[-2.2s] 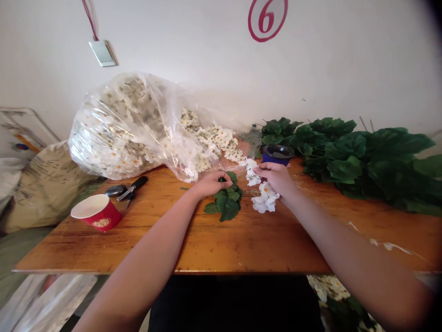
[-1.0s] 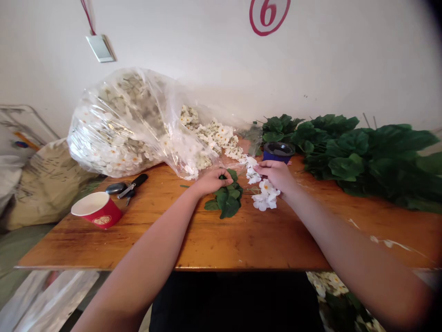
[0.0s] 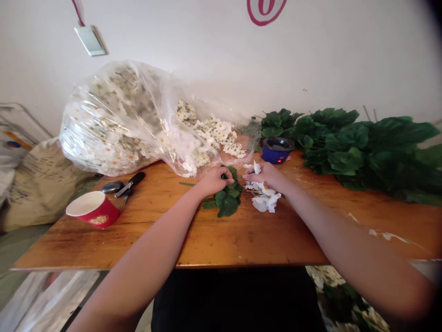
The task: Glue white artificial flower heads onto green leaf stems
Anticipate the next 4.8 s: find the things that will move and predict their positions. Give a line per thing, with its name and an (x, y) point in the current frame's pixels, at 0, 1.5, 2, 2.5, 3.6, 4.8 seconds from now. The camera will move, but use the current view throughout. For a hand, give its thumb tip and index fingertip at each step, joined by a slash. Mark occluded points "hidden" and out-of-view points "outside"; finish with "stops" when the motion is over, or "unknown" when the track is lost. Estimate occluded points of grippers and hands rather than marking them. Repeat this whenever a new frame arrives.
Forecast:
green leaf stem with white blossoms: (227, 194) (225, 193) (223, 195) (225, 194) (233, 198) (226, 180)
white artificial flower head: hidden hidden hidden (258, 143) (269, 137) (264, 141)
left hand: (233, 181)/(232, 182) (221, 155)/(221, 159) (219, 156)/(219, 158) (223, 157)/(225, 157) (247, 179)/(248, 180) (228, 163)/(231, 163)
right hand: (243, 178)/(246, 177) (245, 152)/(240, 144) unknown

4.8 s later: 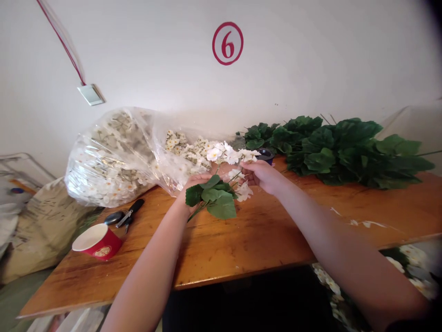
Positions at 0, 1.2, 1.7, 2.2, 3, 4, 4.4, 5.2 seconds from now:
green leaf stem with white blossoms: (215, 196) (216, 205) (215, 206) (213, 209) (221, 205) stops
white artificial flower head: (243, 157) (240, 166) (233, 163) (230, 167) (233, 166) (223, 183) (219, 182) (259, 143)
left hand: (215, 181)/(217, 180) (228, 193)/(221, 191) (218, 177)/(216, 186) (215, 201)/(210, 202) (222, 189)/(218, 194) (221, 192)/(224, 193) (222, 192)/(221, 196) (224, 189)/(223, 191)
right hand: (240, 164)/(242, 167) (236, 178)/(237, 178) (232, 172)/(233, 170) (229, 175)/(231, 176) (231, 175)/(237, 169) (226, 203)/(220, 166) (223, 191)/(219, 186) (258, 145)/(261, 145)

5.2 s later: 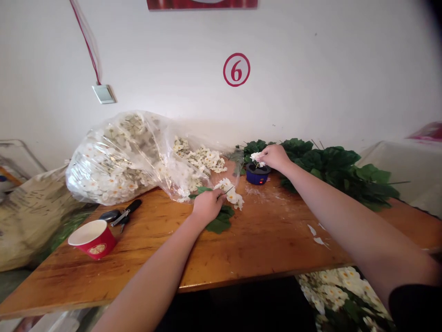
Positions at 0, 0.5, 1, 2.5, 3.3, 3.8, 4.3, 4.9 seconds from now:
white artificial flower head: (258, 158) (255, 163) (260, 161) (245, 179) (245, 179) (245, 179) (243, 180) (244, 187)
right hand: (258, 159)/(260, 159) (255, 164)/(257, 164) (259, 163)/(261, 163) (245, 179)/(248, 181) (245, 178)/(248, 180) (244, 179)/(247, 181) (243, 180)/(247, 183) (238, 194)/(241, 192)

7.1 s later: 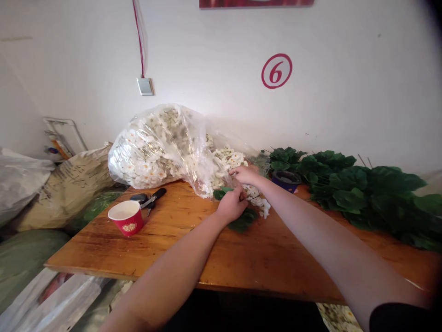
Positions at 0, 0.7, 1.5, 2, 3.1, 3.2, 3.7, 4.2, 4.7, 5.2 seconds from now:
green leaf stem with white blossoms: (240, 214) (241, 212) (247, 210) (248, 210) (245, 215) stops
white artificial flower head: (233, 172) (245, 178) (247, 178) (247, 179) (250, 183) (251, 183) (250, 189) (249, 190) (271, 174) (294, 166)
left hand: (245, 202)/(246, 200) (250, 196)/(247, 197) (254, 190)/(253, 191) (252, 188)/(252, 188) (253, 196)/(254, 194) (254, 198)/(255, 195) (243, 198)/(250, 193) (241, 201)/(244, 200) (250, 197)/(248, 194) (245, 198)/(244, 203)
right hand: (236, 178)/(228, 176) (248, 188)/(250, 183) (252, 185)/(259, 182) (254, 188)/(252, 170) (256, 186)/(252, 168) (252, 196)/(251, 169) (256, 197)/(250, 177) (249, 195)/(247, 188) (271, 173)/(272, 177) (295, 166)/(297, 166)

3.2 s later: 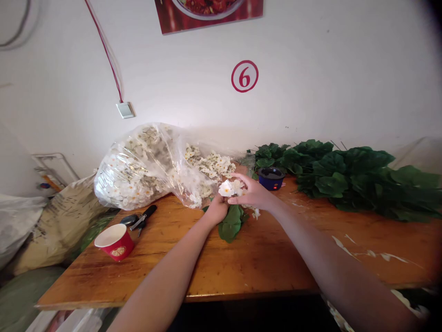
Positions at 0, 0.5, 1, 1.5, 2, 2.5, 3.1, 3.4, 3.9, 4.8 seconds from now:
white artificial flower head: (231, 188) (232, 193) (232, 195) (248, 176) (274, 163) (270, 167) (275, 162) (275, 162) (263, 170) (252, 193)
left hand: (237, 201)/(239, 198) (229, 203)/(236, 197) (228, 206)/(232, 204) (235, 201)/(233, 198) (230, 203)/(231, 207) (230, 203)/(229, 208) (230, 203)/(228, 210) (230, 203)/(230, 212) (231, 205)/(230, 211) (234, 206)/(234, 211)
right hand: (233, 200)/(230, 174) (238, 201)/(231, 182) (232, 199)/(230, 193) (248, 175)/(251, 178) (274, 163)/(277, 162) (274, 168)/(274, 169) (277, 163)/(278, 162) (277, 163)/(279, 163) (263, 170)/(266, 169) (251, 192)/(254, 193)

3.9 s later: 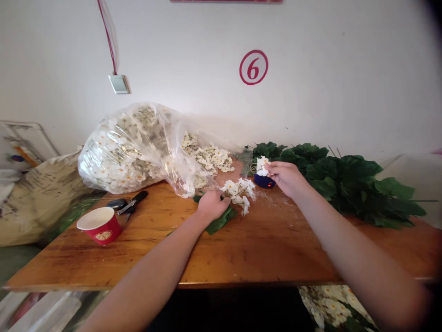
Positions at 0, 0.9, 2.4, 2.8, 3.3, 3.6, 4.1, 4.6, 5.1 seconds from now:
green leaf stem with white blossoms: (220, 216) (223, 215) (223, 216) (223, 215) (225, 216) (225, 215) (226, 215) (229, 209) (229, 218)
white artificial flower head: (262, 166) (248, 188) stops
left hand: (226, 198)/(224, 204) (229, 199)/(228, 204) (233, 206)/(232, 209) (233, 205)/(231, 209) (235, 205)/(233, 208) (235, 202)/(233, 206) (236, 203)/(235, 205) (231, 185)/(232, 193) (233, 205)/(230, 203)
right hand: (263, 166)/(265, 166) (248, 187)/(250, 189) (241, 198)/(245, 200) (241, 199)/(241, 198) (240, 197)/(242, 197) (241, 198)/(241, 197) (242, 195)/(242, 195) (245, 194)/(249, 198) (243, 193)/(243, 194)

